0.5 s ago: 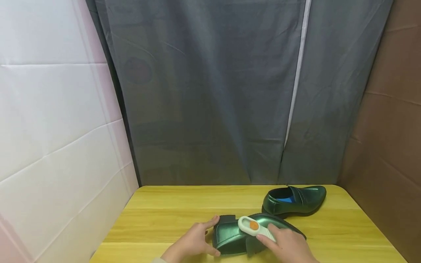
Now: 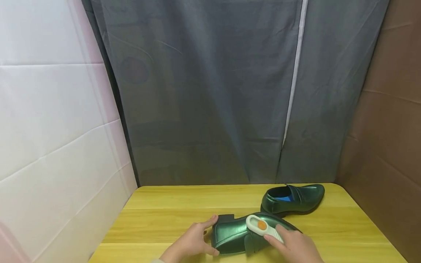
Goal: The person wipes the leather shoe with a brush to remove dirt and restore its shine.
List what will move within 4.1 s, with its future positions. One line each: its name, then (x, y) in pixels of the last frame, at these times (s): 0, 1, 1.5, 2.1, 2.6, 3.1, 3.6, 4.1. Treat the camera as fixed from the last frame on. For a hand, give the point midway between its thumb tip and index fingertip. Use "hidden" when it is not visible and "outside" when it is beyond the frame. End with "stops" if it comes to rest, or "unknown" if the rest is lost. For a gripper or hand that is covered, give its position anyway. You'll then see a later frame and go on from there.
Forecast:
dark green leather loafer: (254, 235) (254, 234) (255, 234) (254, 232) (254, 229) (255, 227) (256, 224) (266, 227)
white shoe brush with orange button: (265, 228) (280, 230) (289, 233) (293, 233) (298, 233) (303, 234) (307, 235) (309, 234)
left hand: (210, 232) (210, 231) (210, 230) (209, 227) (210, 225) (210, 223) (213, 218) (224, 214)
right hand: (262, 236) (276, 238) (284, 241) (287, 240) (292, 240) (297, 242) (302, 242) (303, 241)

